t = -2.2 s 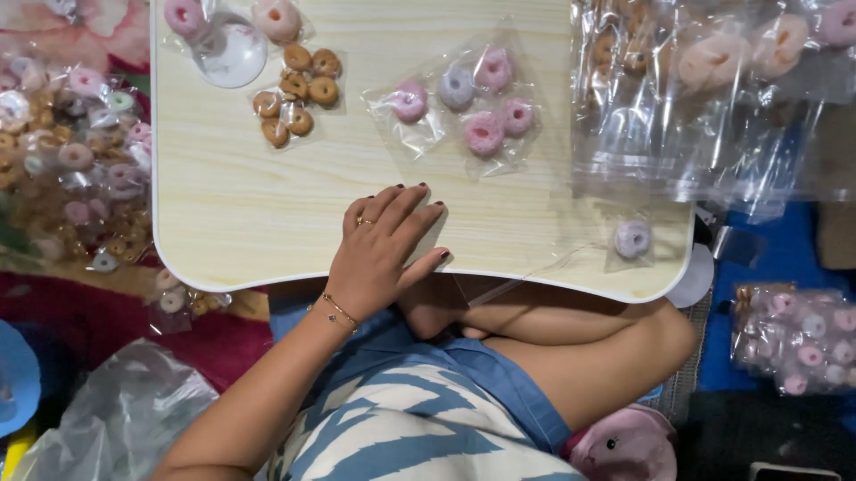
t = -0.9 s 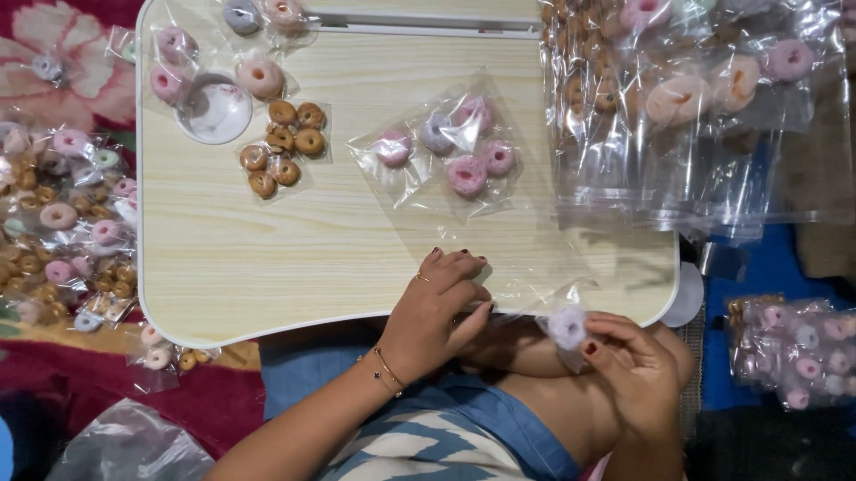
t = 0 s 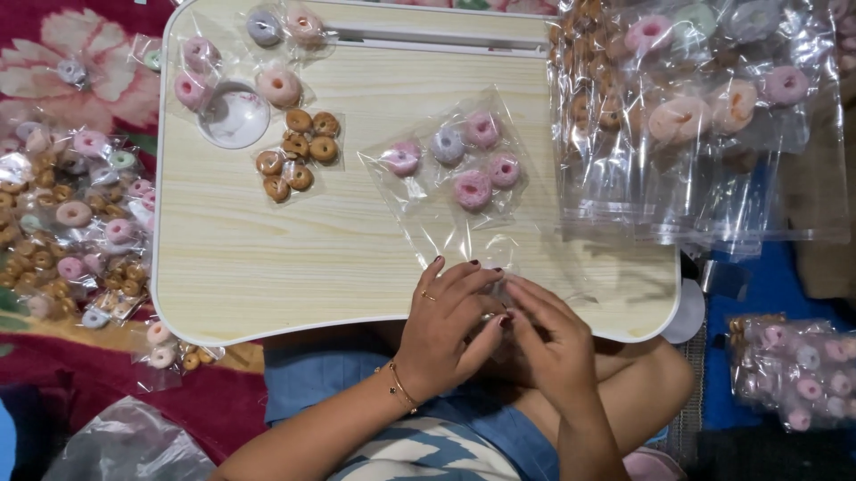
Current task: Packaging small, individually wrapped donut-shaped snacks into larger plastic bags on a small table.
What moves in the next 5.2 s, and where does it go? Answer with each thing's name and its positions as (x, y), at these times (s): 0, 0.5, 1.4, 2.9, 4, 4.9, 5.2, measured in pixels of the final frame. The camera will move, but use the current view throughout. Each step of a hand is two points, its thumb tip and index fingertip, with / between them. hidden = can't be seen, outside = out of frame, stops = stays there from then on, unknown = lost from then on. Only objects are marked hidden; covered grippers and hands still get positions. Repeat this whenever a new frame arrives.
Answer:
wrapped lavender donut snack: (496, 297) (442, 242) (415, 201) (416, 202) (403, 192) (408, 195) (408, 199)
left hand: (499, 317)/(499, 311) (426, 242)/(416, 182) (429, 268)/(415, 180) (430, 267)/(416, 179) (432, 263)/(423, 184) (423, 261)/(416, 182) (408, 266)/(389, 180)
right hand: (517, 312)/(509, 286) (468, 289)/(452, 266) (437, 268)/(425, 227) (463, 262)/(462, 214) (461, 272)/(447, 228) (628, 262)/(647, 257) (626, 265)/(646, 262)

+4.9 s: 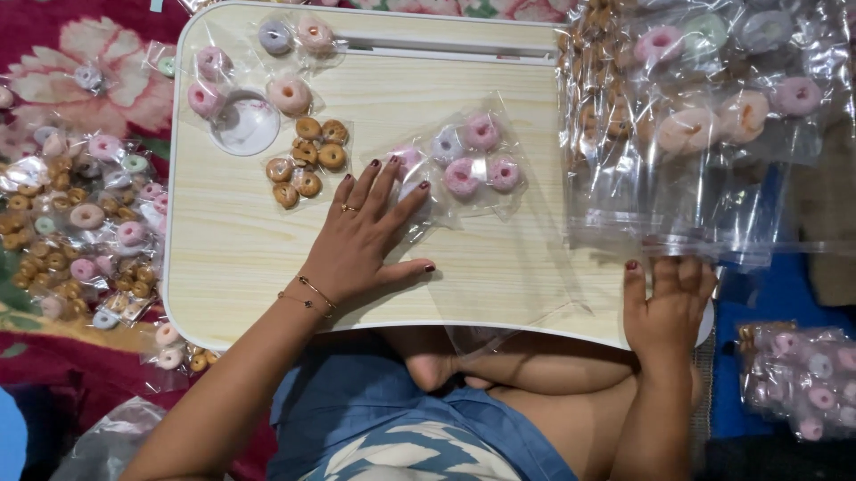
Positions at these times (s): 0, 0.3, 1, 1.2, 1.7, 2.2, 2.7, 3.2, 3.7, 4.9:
bunch of assorted wrapped donut snacks: hidden hidden hidden hidden (140, 267) (144, 269) (86, 224) (242, 184) (271, 199) (270, 198)
wrapped pink donut snack: hidden hidden hidden hidden hidden hidden hidden (260, 140) (363, 225) hidden
left hand: (430, 266)/(424, 187) (415, 271)/(397, 186) (88, 244)/(42, 216) (170, 267)/(117, 259) (188, 273)/(162, 268) (154, 297)/(152, 288) (31, 205)/(34, 204) (231, 160)/(217, 155) (300, 182)/(271, 141) (372, 239)/(365, 221)

